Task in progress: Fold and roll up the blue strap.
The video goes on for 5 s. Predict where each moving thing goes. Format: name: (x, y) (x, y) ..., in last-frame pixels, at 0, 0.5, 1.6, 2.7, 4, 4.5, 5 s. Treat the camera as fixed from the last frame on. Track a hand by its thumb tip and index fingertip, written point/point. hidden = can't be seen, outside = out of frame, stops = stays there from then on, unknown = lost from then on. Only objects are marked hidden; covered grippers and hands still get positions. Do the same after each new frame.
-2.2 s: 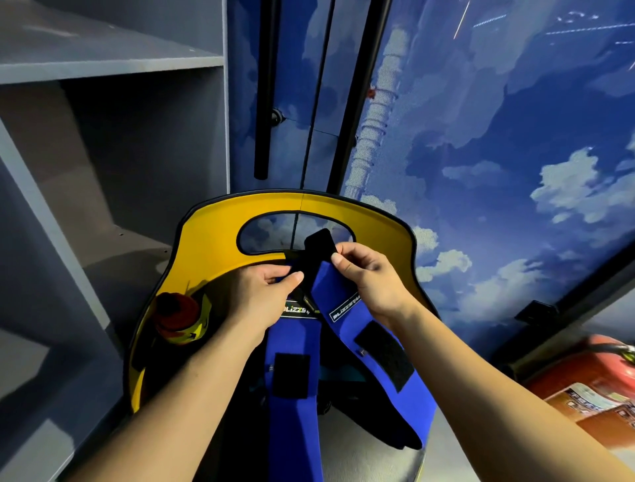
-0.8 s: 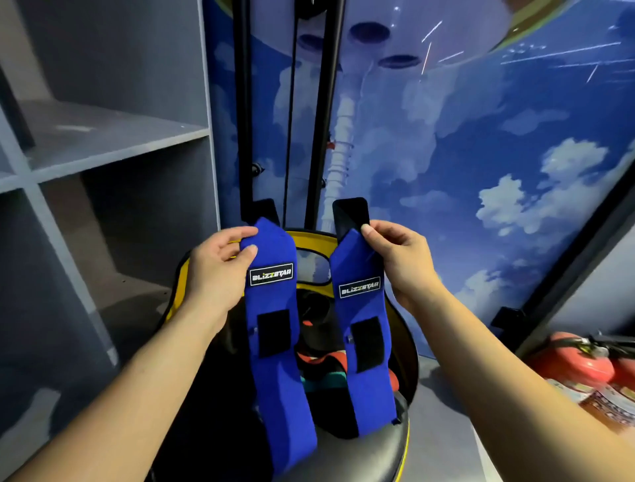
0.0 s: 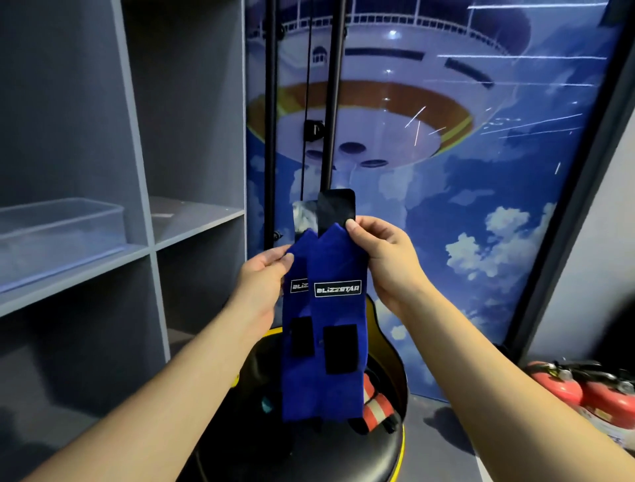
blue wrist strap with black tab: (337, 313) (322, 326) (303, 320) (310, 342) (296, 420) (284, 393) (279, 398)
blue wrist strap with black tab: (297, 318) hidden (299, 320) (310, 342) (296, 420) (284, 393) (279, 398)
left hand: (292, 259)/(295, 247) (293, 242)/(304, 228) (304, 229)/(302, 216) (300, 255)/(305, 252) (284, 347)/(283, 346) (276, 314)/(273, 314) (268, 322)/(263, 324)
right hand: (346, 224)/(344, 227) (338, 209)/(334, 211) (316, 228)/(315, 229) (328, 245)/(323, 247) (302, 343)/(304, 346) (296, 315)/(298, 315) (302, 340)/(298, 337)

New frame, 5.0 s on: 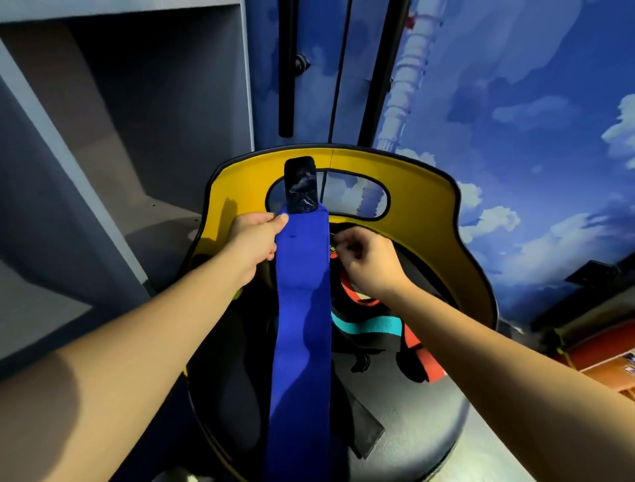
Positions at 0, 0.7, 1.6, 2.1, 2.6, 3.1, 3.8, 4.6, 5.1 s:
blue wrist strap with black tab: (302, 328) (255, 341) (266, 332) (289, 323) (296, 314) (291, 323) (291, 344) (309, 345) (310, 359)
blue wrist strap with black tab: (302, 328) (255, 341) (266, 332) (289, 323) (296, 314) (291, 323) (291, 344) (309, 345) (310, 359)
red, beige and black striped strap: (382, 308) (382, 308) (439, 285) stops
black and teal strap: (365, 328) (319, 359) (360, 319) (380, 322) stops
left hand: (285, 214)/(277, 214) (226, 226)/(223, 225) (253, 225)/(250, 226) (283, 217)/(277, 216) (290, 214)/(285, 213) (282, 244)/(288, 234) (261, 362)/(268, 352) (294, 417)/(295, 407) (304, 471)/(309, 448)
right hand: (342, 248)/(335, 242) (301, 322)/(281, 296) (366, 288)/(370, 291) (350, 248)/(345, 247) (325, 226)/(327, 228) (324, 252)/(326, 236) (322, 374)/(315, 351) (327, 420)/(328, 413) (330, 468)/(322, 444)

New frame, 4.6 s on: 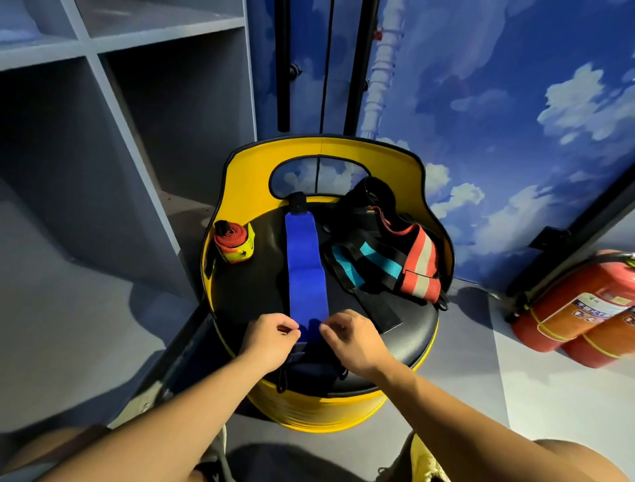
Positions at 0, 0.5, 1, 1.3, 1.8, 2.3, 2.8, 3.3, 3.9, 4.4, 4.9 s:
left hand: (297, 331)/(297, 325) (306, 362)/(309, 350) (304, 348)/(306, 344) (312, 355)/(309, 347) (303, 345)/(304, 328) (302, 327)/(299, 327) (299, 331)/(298, 318) (303, 326)/(293, 307) (299, 315)/(292, 309) (296, 315)/(288, 302) (294, 318)/(290, 298)
right hand: (321, 326)/(322, 326) (324, 357)/(318, 347) (325, 345)/(323, 346) (324, 368)/(324, 354) (324, 343)/(321, 336) (320, 337)/(325, 331) (324, 329)/(324, 318) (320, 327)/(324, 312) (324, 320)/(330, 310) (328, 307)/(333, 306) (328, 320)/(334, 307)

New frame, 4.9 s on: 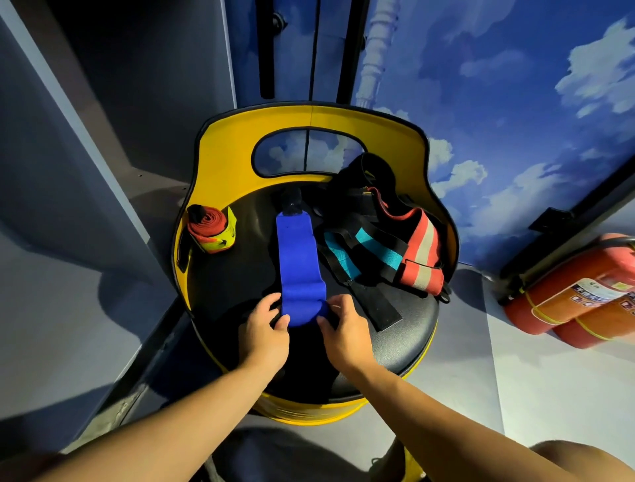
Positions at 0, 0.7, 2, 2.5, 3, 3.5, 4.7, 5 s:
blue wrist strap with black tab: (301, 268) (299, 276) (299, 282) (294, 270) (297, 277) (297, 275) (295, 272) (297, 283)
left hand: (283, 317)/(278, 294) (288, 326)/(280, 301) (287, 321)/(290, 297) (284, 296)/(285, 290) (288, 319)/(286, 292) (285, 300)/(279, 282) (288, 309)/(281, 272) (284, 318)/(279, 288)
right hand: (322, 318)/(328, 303) (323, 330)/(323, 303) (316, 323)/(316, 298) (314, 297)/(314, 287) (314, 322)/(313, 293) (313, 300)/(316, 279) (313, 310)/(309, 271) (316, 318)/(317, 289)

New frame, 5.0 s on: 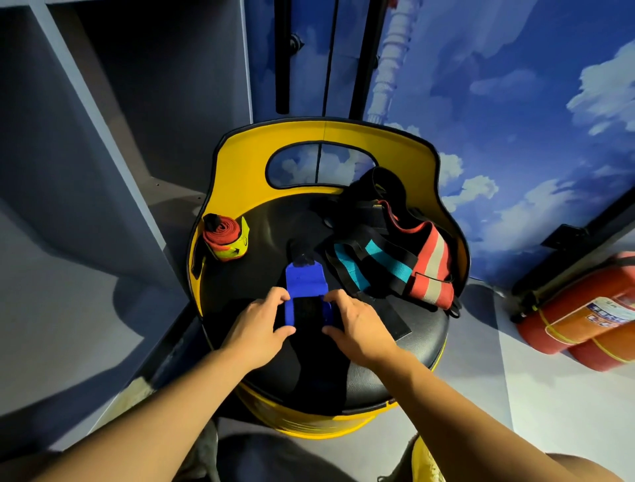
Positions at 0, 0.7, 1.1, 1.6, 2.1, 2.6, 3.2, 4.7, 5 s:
blue wrist strap with black tab: (307, 292) (307, 285) (308, 290) (309, 294) (308, 289) (313, 272) (336, 228) (341, 220) (343, 221)
left hand: (293, 326)/(290, 297) (295, 301)/(290, 274) (292, 315)/(288, 282) (294, 299)/(288, 284) (296, 279)/(291, 281) (300, 269)/(293, 265) (325, 244)/(318, 216) (327, 217)/(325, 209) (344, 231)/(327, 209)
right hand: (325, 328)/(326, 299) (316, 305)/(323, 273) (325, 322)/(324, 292) (323, 308)/(325, 285) (320, 277)/(326, 277) (329, 270)/(328, 264) (360, 241)/(358, 216) (350, 248)/(347, 223) (366, 225)/(368, 213)

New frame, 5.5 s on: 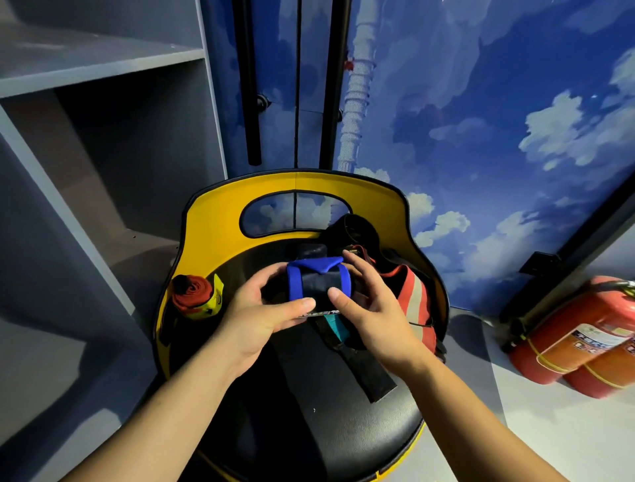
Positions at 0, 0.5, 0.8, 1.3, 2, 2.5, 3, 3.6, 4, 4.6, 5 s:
blue wrist strap with black tab: (319, 284) (330, 295) (321, 296) (315, 302) (306, 290) (314, 298) (300, 275) (313, 286) (305, 305) (293, 347) (296, 348)
left hand: (317, 308)/(299, 265) (317, 322)/(293, 241) (311, 302)/(308, 269) (311, 306)/(306, 275) (306, 293)/(296, 265) (310, 305)/(307, 273) (306, 298)/(280, 256) (299, 292)/(288, 256) (291, 333)/(284, 284) (296, 380)/(279, 333) (296, 370)/(284, 334)
right hand: (329, 289)/(341, 251) (335, 294)/(337, 276) (326, 307)/(331, 273) (331, 282)/(325, 274) (338, 284)/(331, 271) (324, 302)/(327, 266) (330, 278)/(331, 285) (318, 298)/(315, 280) (309, 331)/(315, 293) (302, 378)/(303, 327) (303, 375)/(305, 334)

